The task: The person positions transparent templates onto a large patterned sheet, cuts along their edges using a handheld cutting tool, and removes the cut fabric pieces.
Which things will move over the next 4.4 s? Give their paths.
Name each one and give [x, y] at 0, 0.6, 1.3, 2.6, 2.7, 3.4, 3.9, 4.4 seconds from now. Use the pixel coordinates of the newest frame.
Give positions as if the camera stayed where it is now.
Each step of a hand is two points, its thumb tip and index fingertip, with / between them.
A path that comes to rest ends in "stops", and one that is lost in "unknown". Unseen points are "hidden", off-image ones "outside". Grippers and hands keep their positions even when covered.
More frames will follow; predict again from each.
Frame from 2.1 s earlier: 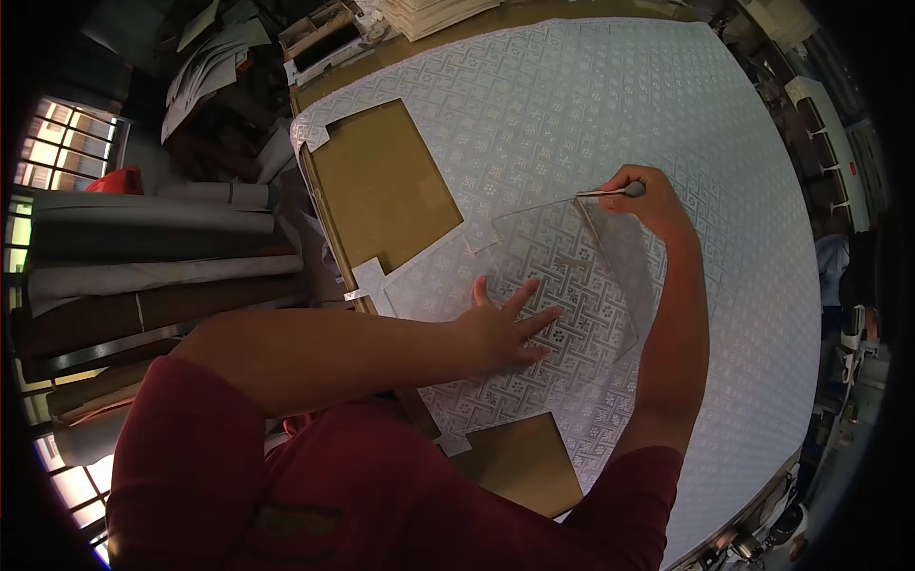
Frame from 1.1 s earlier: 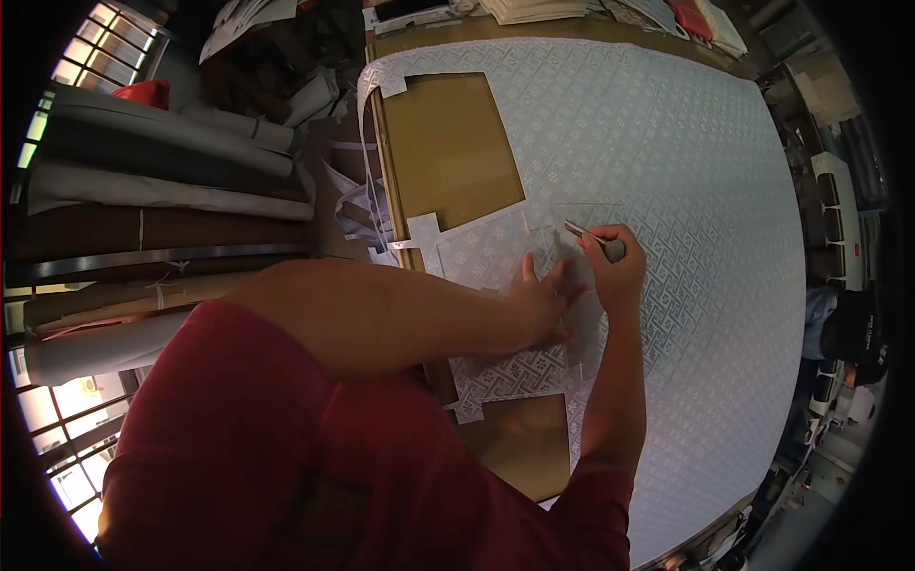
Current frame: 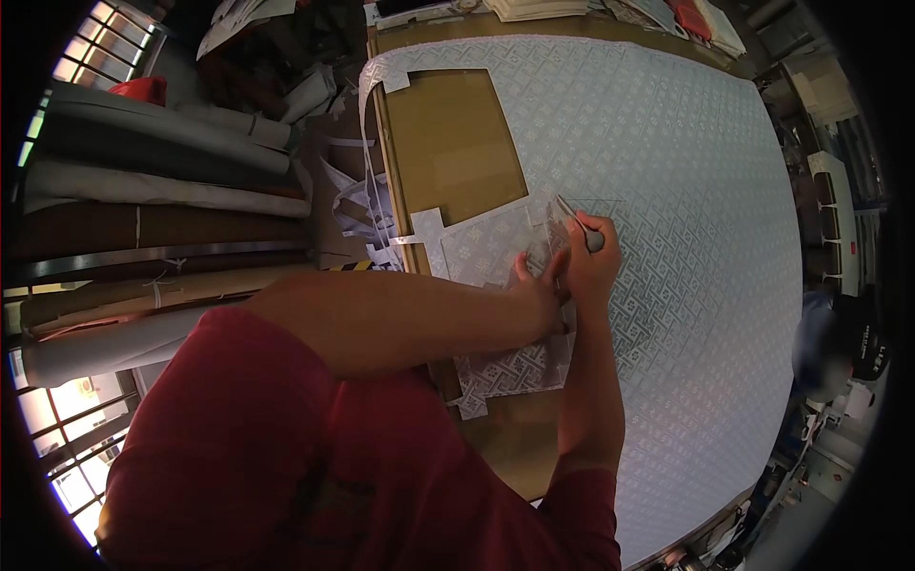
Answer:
metal cutting knife: [580, 226] [592, 219] [581, 206] [552, 226] [554, 220] [491, 202] [632, 269] [545, 444]
left hand: [563, 338]/[570, 290] [573, 332]/[579, 289] [567, 335]/[577, 307] [485, 264]/[526, 251] [531, 245]/[562, 271] [567, 339]/[573, 315] [572, 334]/[581, 287] [479, 321]/[544, 315]
right hand: [573, 222]/[580, 218] [585, 226]/[589, 220] [573, 211]/[576, 207] [543, 223]/[550, 219] [545, 219]/[552, 215] [489, 219]/[488, 208] [623, 276]/[624, 263] [543, 440]/[551, 435]

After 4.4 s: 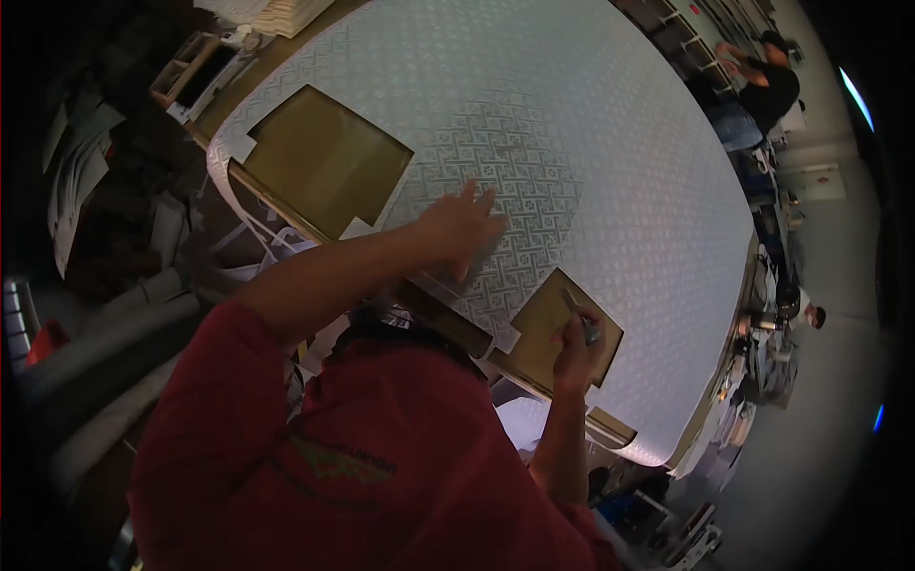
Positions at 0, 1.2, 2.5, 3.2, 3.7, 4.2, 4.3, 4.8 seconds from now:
metal cutting knife: [580, 314] [609, 256] [602, 368] [605, 367] [607, 367] [632, 416] [648, 422] [654, 423]
transparent notched template: [483, 214] [527, 210] [647, 350] stops
notched patterned fabric piece: [483, 214] [483, 214] [468, 132] [600, 83] [607, 114] stops
left hand: [456, 271]/[497, 227] [491, 275]/[500, 230] [392, 158]/[395, 135] [537, 86]/[537, 53] [583, 289]/[606, 267] [583, 363]/[596, 334] [591, 381]/[606, 354] [632, 337]/[649, 306]
right hand: [577, 313]/[579, 306] [578, 262]/[596, 245] [581, 355]/[604, 349] [580, 358]/[600, 355] [582, 358]/[603, 356] [614, 419]/[627, 415] [628, 421]/[642, 418] [632, 420]/[652, 417]

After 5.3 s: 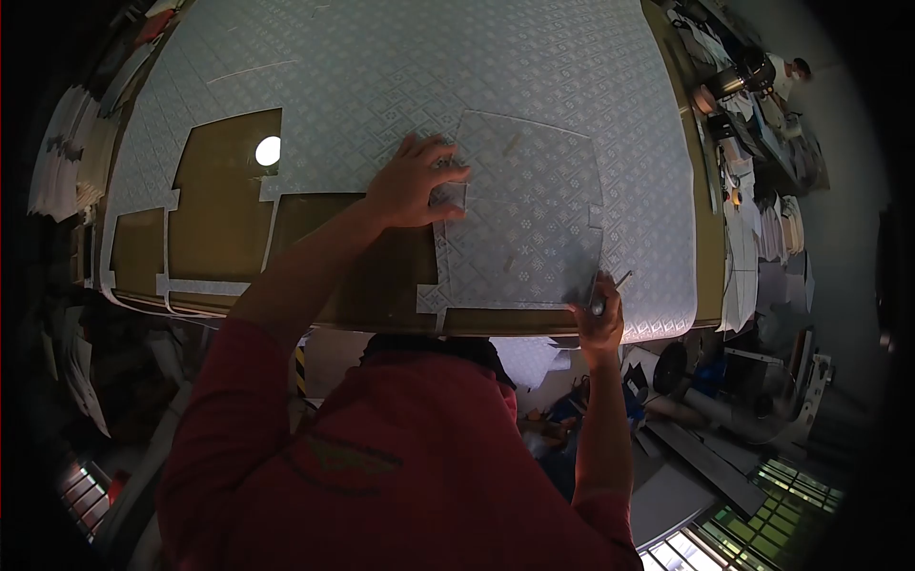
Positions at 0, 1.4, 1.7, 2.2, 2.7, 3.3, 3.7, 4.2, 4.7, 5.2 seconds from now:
left hand: [454, 215]/[464, 173] [464, 213]/[461, 152] stops

